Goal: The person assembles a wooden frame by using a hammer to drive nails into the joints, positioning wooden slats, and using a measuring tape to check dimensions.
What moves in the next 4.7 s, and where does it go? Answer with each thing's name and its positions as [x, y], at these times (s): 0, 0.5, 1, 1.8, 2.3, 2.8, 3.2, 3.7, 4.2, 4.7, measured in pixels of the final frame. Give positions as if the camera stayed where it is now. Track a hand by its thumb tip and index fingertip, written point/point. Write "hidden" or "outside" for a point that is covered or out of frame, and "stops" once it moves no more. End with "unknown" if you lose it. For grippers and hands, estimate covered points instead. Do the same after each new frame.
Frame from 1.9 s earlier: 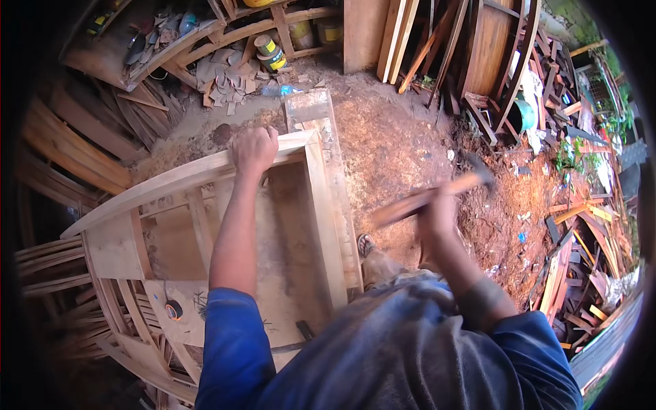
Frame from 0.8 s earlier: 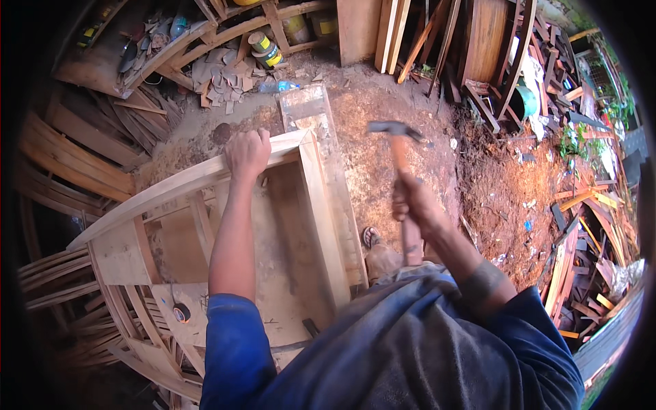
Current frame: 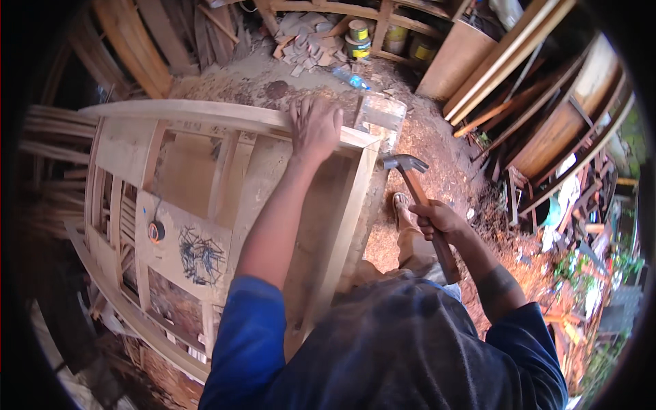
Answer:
claw hammer with wooden handle: [419, 199] [455, 79] [445, 38] [431, 133] [434, 101] [438, 82] [416, 149] [423, 149] [448, 187] [399, 214]
left hand: [340, 115]/[329, 113] [364, 209]/[334, 202] [360, 209]/[338, 202] [359, 223]/[339, 215] [359, 221]/[337, 217] [356, 223]/[332, 218] [358, 219]/[336, 217] [369, 211]/[344, 209] [344, 114]/[329, 125] [331, 113]/[317, 123]
right hand: [412, 208]/[417, 213] [459, 92]/[459, 91] [449, 51]/[446, 50] [457, 137]/[448, 136] [455, 112]/[443, 108] [436, 95]/[439, 96] [433, 160]/[427, 158] [430, 165]/[430, 162] [448, 184]/[441, 195] [395, 210]/[390, 217]

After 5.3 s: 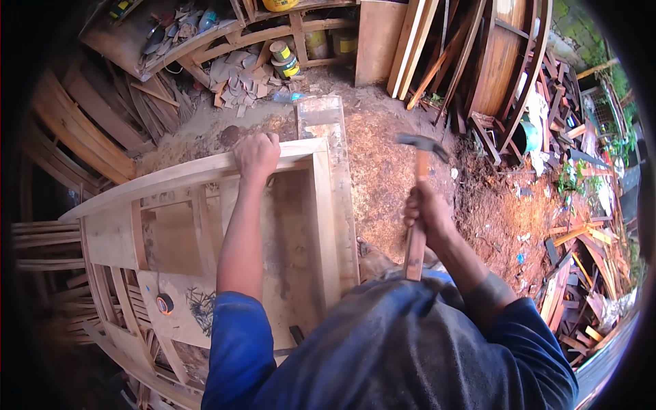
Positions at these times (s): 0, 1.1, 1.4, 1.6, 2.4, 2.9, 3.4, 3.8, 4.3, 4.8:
claw hammer with wooden handle: [421, 190] [470, 210] [490, 218] [487, 229] [478, 234] [470, 306] [455, 363] [430, 399] outside outside
left hand: [269, 133]/[263, 146] [301, 196]/[295, 191] [308, 166]/[303, 173] [309, 163]/[306, 168] [367, 409]/[369, 402] outside outside outside outside outside
right hand: [420, 178]/[411, 194] [466, 199]/[473, 205] [485, 209]/[491, 218] [483, 217]/[488, 224] [479, 234]/[482, 238] [487, 271]/[490, 274] [453, 367]/[455, 371] [426, 399]/[426, 401] outside outside

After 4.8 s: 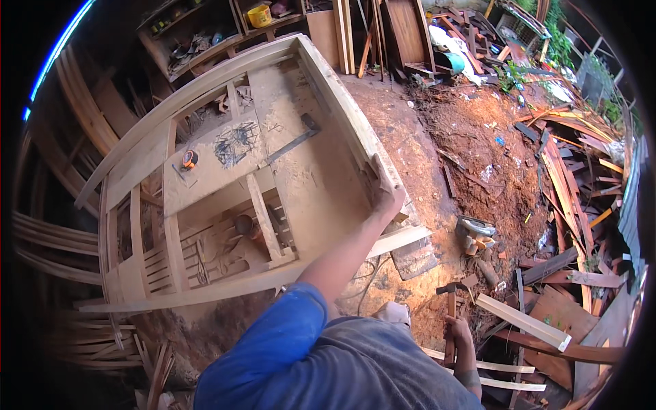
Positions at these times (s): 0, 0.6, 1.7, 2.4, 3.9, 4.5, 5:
claw hammer with wooden handle: [451, 313] [451, 317] [437, 343] [458, 296] [485, 243] [552, 233] [488, 250]
long pale wooden slat with mitred end: [261, 282] [277, 275] [275, 268] [283, 269] [315, 275] [320, 282] [312, 277]
left hand: [399, 185]/[372, 153] [364, 258]/[358, 231] [329, 255]/[326, 241] [350, 252]/[355, 227] [375, 262]/[381, 236] [378, 263]/[383, 241] [373, 267]/[387, 235]
right hand: [446, 317]/[447, 320] [444, 321]/[444, 325] [430, 346]/[430, 350] [454, 301]/[456, 305] [483, 255]/[485, 259] [530, 250]/[522, 254] [485, 257]/[484, 262]

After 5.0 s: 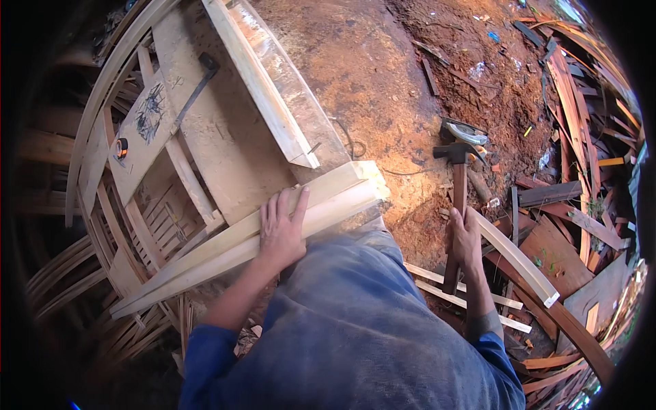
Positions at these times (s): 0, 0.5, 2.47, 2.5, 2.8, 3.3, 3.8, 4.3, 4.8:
claw hammer with wooden handle: [459, 200] [430, 228] [401, 162] [400, 163] [398, 164] [391, 164] [391, 176] [474, 128] [401, 156]
long pale wooden slat with mitred end: [246, 239] [211, 234] [211, 223] stops
left hand: [299, 228]/[306, 189] [240, 226]/[256, 182] [275, 191]/[308, 165] stops
right hand: [454, 210]/[452, 214] [423, 236]/[421, 245] [407, 170]/[407, 189] [406, 170]/[407, 189] [405, 173]/[406, 193] [402, 175]/[407, 195] [400, 188]/[406, 204] [481, 134]/[467, 149] [410, 166]/[413, 188]

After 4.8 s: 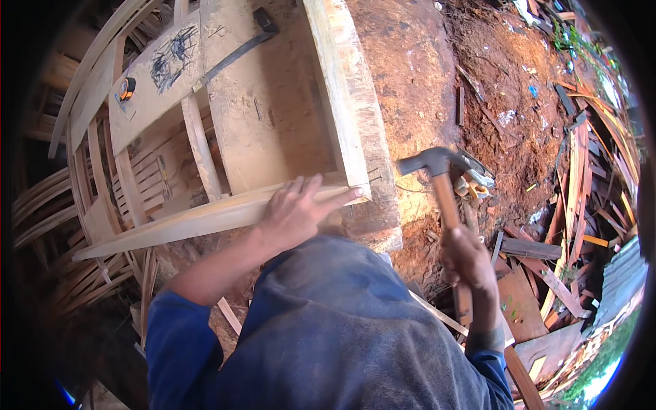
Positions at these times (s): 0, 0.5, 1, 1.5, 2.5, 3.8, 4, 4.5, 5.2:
claw hammer with wooden handle: [449, 212] [447, 217] [501, 217] [518, 216] [470, 239] [413, 248] [411, 253] [400, 255] [544, 371]
long pale wooden slat with mitred end: [226, 214] [227, 219] [226, 221] [220, 223] [209, 224] [206, 230] [206, 230] [206, 230] [199, 227]
left hand: [311, 205]/[359, 191] [309, 200]/[354, 187] [307, 204]/[349, 192] [305, 207]/[342, 188] [310, 215]/[299, 181] [330, 170]/[327, 178] [334, 179]/[333, 179] [322, 174]/[328, 179] [296, 211]/[288, 190]
right hand: [455, 226]/[448, 243] [454, 229]/[449, 245] [503, 222]/[494, 232] [519, 219]/[508, 227] [475, 244]/[461, 255] [408, 263]/[405, 269] [404, 265]/[401, 272] [392, 265]/[388, 272] [489, 371]/[507, 345]

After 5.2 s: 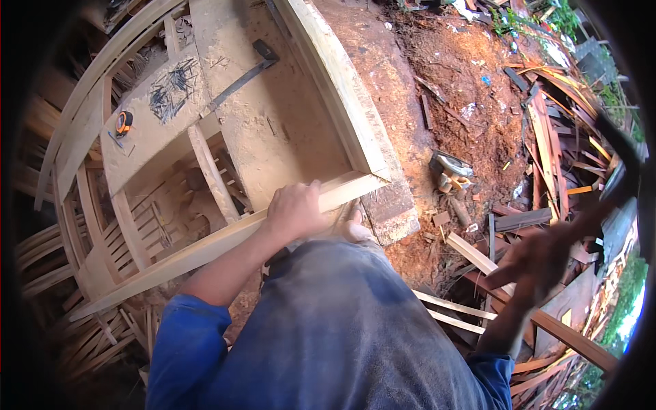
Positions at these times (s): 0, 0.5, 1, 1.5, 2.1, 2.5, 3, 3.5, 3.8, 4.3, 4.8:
claw hammer with wooden handle: [579, 225] [420, 223] [428, 236] [416, 236] [451, 212] [413, 166] [415, 169] [418, 171] [420, 166] [435, 170] [432, 157]
long pale wooden slat with mitred end: [234, 237] [227, 242] [233, 234] [221, 239] [256, 231] [261, 232] [258, 227] stops
left hand: [325, 209]/[313, 192] [319, 210]/[315, 200] [339, 208]/[324, 195] [333, 210]/[323, 191] [332, 193]/[320, 173] [319, 173]/[308, 155] [385, 153]/[388, 140] [387, 148]/[389, 143] [387, 149]/[391, 145] [395, 139]/[393, 137] [387, 138]/[382, 137]
right hand: [543, 251]/[543, 228] [412, 243]/[417, 242] [402, 252]/[425, 232] [403, 258]/[408, 260] [456, 238]/[461, 233] [426, 180]/[432, 176] [440, 190]/[445, 186] [457, 200]/[461, 195] [460, 186]/[465, 186] [498, 200]/[488, 207] [495, 165]/[490, 178]

